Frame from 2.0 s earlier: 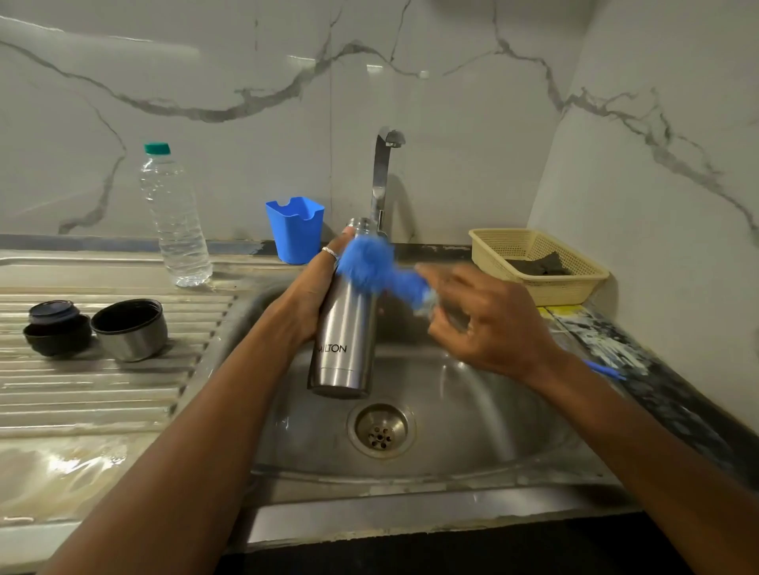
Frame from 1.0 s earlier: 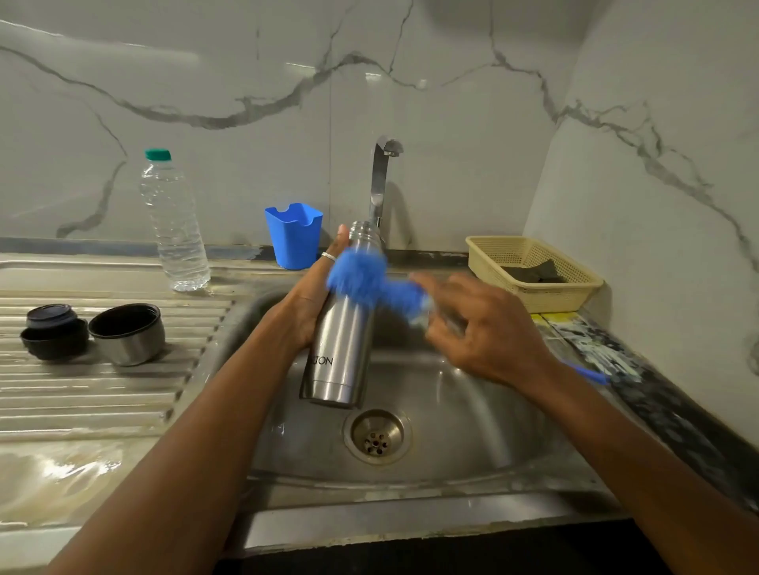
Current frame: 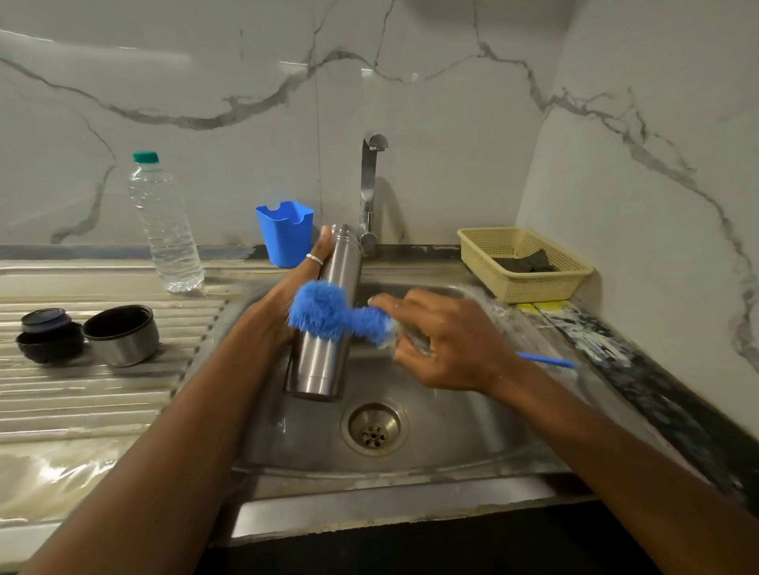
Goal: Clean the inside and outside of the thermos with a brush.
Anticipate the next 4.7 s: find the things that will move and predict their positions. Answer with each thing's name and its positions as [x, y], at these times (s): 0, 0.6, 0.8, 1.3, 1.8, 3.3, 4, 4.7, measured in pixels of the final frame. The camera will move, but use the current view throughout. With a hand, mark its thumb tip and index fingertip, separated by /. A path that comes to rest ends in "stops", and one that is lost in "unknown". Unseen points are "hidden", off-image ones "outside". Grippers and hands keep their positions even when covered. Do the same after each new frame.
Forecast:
blue bottle brush: [391, 330] [397, 302] [397, 306] [405, 279] [392, 317] [397, 307] [394, 336] [398, 299]
left hand: [331, 240]/[342, 266] [329, 237]/[357, 262] [316, 239]/[338, 264] [349, 240]/[364, 273] [324, 239]/[344, 264] [336, 247]/[344, 273] [322, 227]/[346, 269] [315, 240]/[345, 271]
right hand: [396, 336]/[376, 294] [405, 313]/[392, 266] [404, 315]/[387, 271] [415, 291]/[410, 249] [401, 328]/[385, 282] [407, 319]/[389, 275] [401, 351]/[379, 305] [410, 310]/[394, 268]

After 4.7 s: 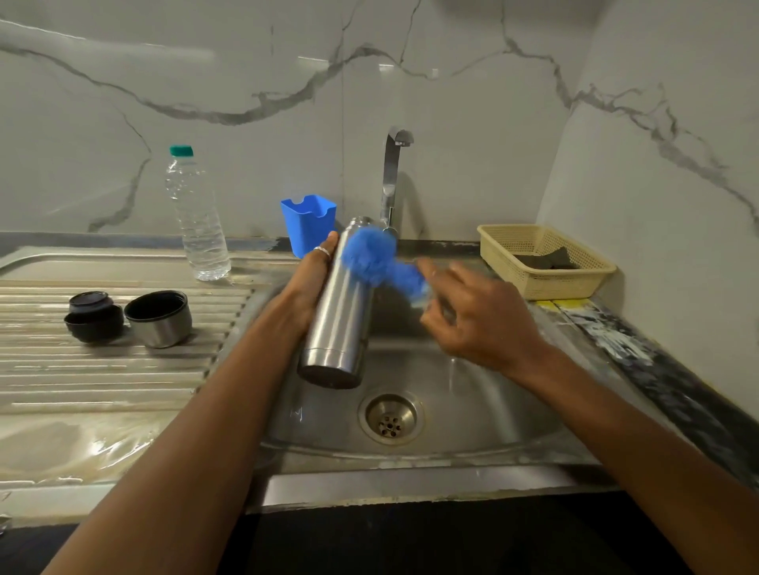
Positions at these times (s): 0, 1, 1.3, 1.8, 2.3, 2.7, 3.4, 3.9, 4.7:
stainless steel thermos: [344, 306] [347, 297] [344, 307] [358, 324] [355, 318] [351, 300] [337, 281] [340, 291] [352, 287]
blue bottle brush: [421, 290] [400, 347] [409, 308] [444, 259] [434, 267] [443, 276] [460, 283] [465, 281] [472, 305]
left hand: [339, 232]/[368, 263] [345, 222]/[373, 266] [362, 234]/[368, 257] [405, 276]/[393, 284] [388, 305]/[380, 265] [378, 308]/[378, 257] [371, 299]/[367, 247] [374, 307]/[376, 260] [387, 307]/[390, 258]
right hand: [432, 302]/[417, 261] [411, 355]/[387, 312] [416, 319]/[401, 276] [454, 268]/[450, 228] [440, 271]/[437, 233] [453, 283]/[449, 247] [472, 290]/[460, 257] [471, 290]/[455, 259] [475, 306]/[482, 308]

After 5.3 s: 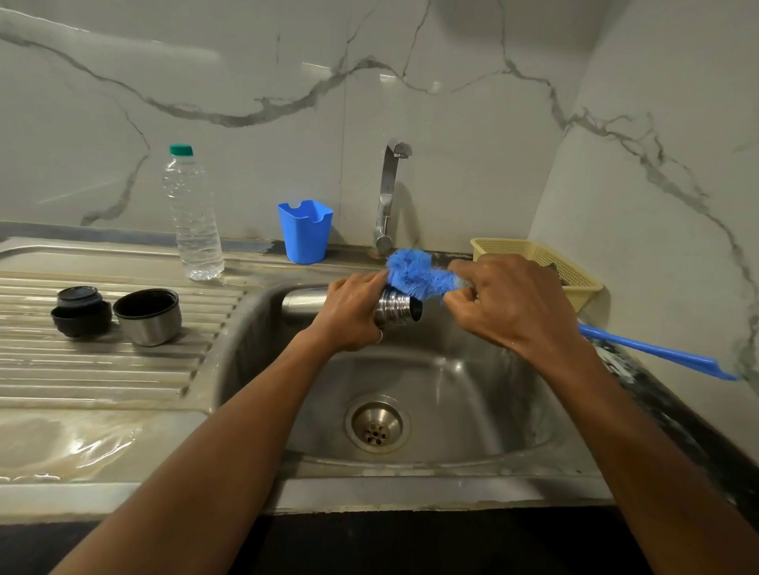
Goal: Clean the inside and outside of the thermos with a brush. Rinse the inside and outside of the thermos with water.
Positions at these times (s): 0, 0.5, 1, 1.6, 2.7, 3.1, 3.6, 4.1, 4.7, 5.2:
stainless steel thermos: [349, 306] [352, 304] [338, 297] [335, 300] [349, 315] [349, 319] [377, 323] [394, 286] [387, 265] [386, 278]
blue bottle brush: [459, 285] [420, 235] [323, 145] [323, 175] [328, 185] stops
left hand: [380, 331]/[392, 280] [386, 321]/[384, 270] [368, 301]/[350, 262] [371, 300]/[354, 263] [378, 309]/[360, 272] [380, 311]/[359, 272] [403, 279]/[378, 282] [368, 212]/[387, 247] [405, 262]/[378, 259] [346, 247]/[333, 260]
right hand: [466, 293]/[482, 299] [423, 239]/[427, 227] [311, 153]/[309, 138] [312, 200]/[297, 195] [376, 235]/[390, 238] [373, 233]/[378, 230] [399, 257]/[390, 274] [378, 314]/[400, 272] [378, 316]/[395, 285] [426, 273]/[447, 267]

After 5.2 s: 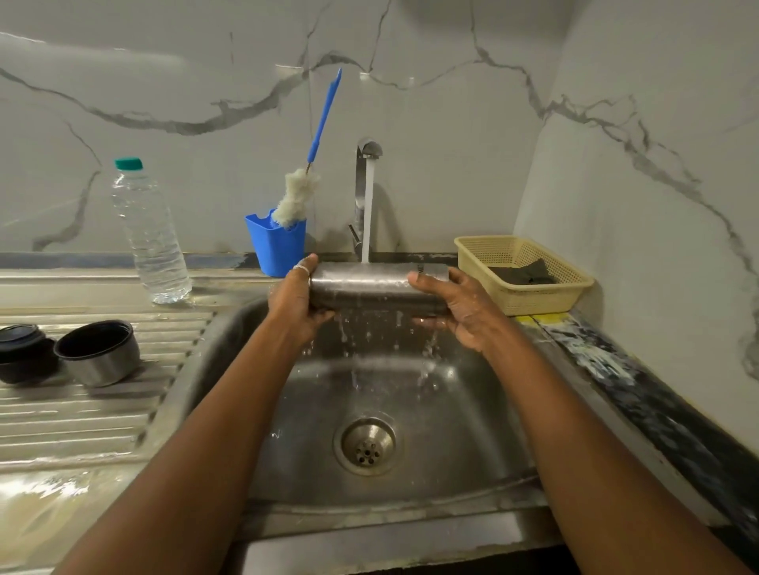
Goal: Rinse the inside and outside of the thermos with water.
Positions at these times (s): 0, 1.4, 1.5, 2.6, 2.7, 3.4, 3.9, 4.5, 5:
stainless steel thermos: [365, 288] [356, 319] [353, 320] [359, 307] [348, 286] [363, 292] [346, 277] [351, 333] [359, 343]
left hand: [320, 258]/[308, 272] [376, 316]/[361, 279] [375, 313]/[351, 278] [351, 243]/[378, 260] [327, 231]/[354, 252] [325, 232]/[364, 255] [280, 246]/[268, 276] [369, 312]/[372, 303] [373, 339]/[369, 309]
right hand: [406, 282]/[430, 271] [341, 270]/[355, 250] [354, 262]/[358, 251] [354, 265]/[377, 233] [350, 288]/[367, 259] [353, 289]/[361, 299] [392, 268]/[396, 276] [352, 256]/[366, 261] [342, 291]/[363, 280]

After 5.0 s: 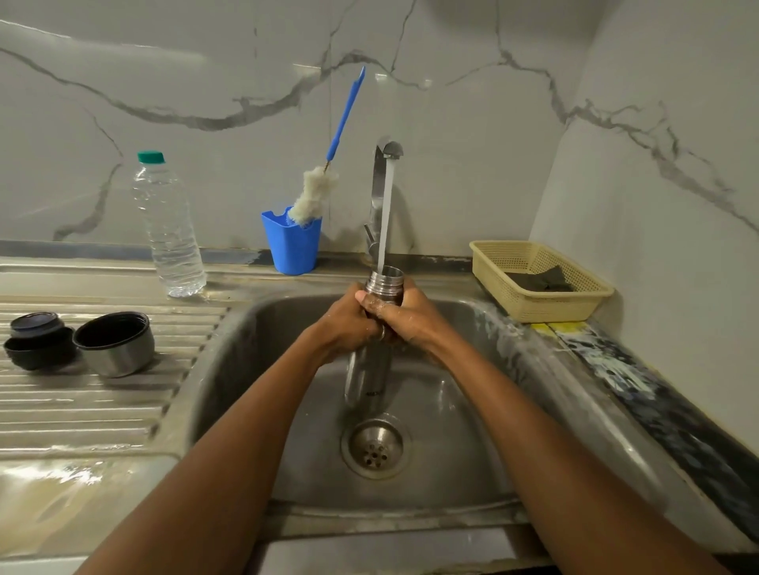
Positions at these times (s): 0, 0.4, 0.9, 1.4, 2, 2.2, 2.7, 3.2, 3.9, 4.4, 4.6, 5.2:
stainless steel thermos: [372, 344] [371, 349] [371, 331] [370, 342] [377, 351] [371, 368] [369, 358] [366, 309] [366, 292] [369, 288] [370, 288] [365, 329]
left hand: [387, 341]/[383, 311] [371, 370]/[360, 312] [379, 373]/[361, 314] [383, 358]/[366, 315] [382, 360]/[365, 324] [386, 363]/[368, 326] [382, 360]/[366, 315] [356, 342]/[348, 299] [339, 286]/[372, 267] [341, 286]/[378, 261] [342, 282]/[377, 259] [374, 349]/[356, 307]
right hand: [357, 291]/[378, 280] [344, 297]/[368, 285] [350, 276]/[373, 282] [350, 284]/[373, 291] [353, 285]/[373, 296] [349, 294]/[370, 307] [353, 287]/[372, 302] [398, 266]/[413, 273] [405, 327]/[386, 336] [399, 322]/[382, 335] [393, 315]/[379, 331] [376, 263]/[392, 263]

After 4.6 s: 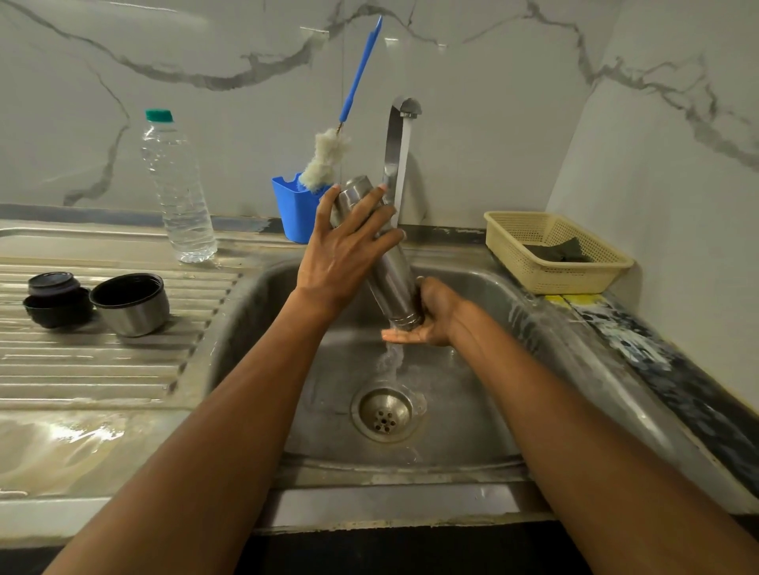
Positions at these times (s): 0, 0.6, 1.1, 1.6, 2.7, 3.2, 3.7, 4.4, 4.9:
stainless steel thermos: [382, 256] [377, 297] [391, 298] [391, 314] [367, 307] [374, 282] [376, 249] [390, 244] [389, 248]
left hand: [354, 248]/[390, 226] [385, 317]/[367, 275] [371, 270]/[376, 270] [360, 171]/[364, 181] [385, 249]/[377, 286] [373, 259]/[351, 231] [372, 214]/[330, 182] [402, 263]/[376, 212] [402, 260]/[374, 211]
right hand: [405, 284]/[390, 300] [389, 229]/[405, 231] [367, 272]/[394, 240] [370, 299]/[397, 256] [378, 260]/[383, 278] [396, 279]/[392, 298] [383, 313]/[414, 257] [366, 309]/[377, 286] [366, 312]/[374, 289]

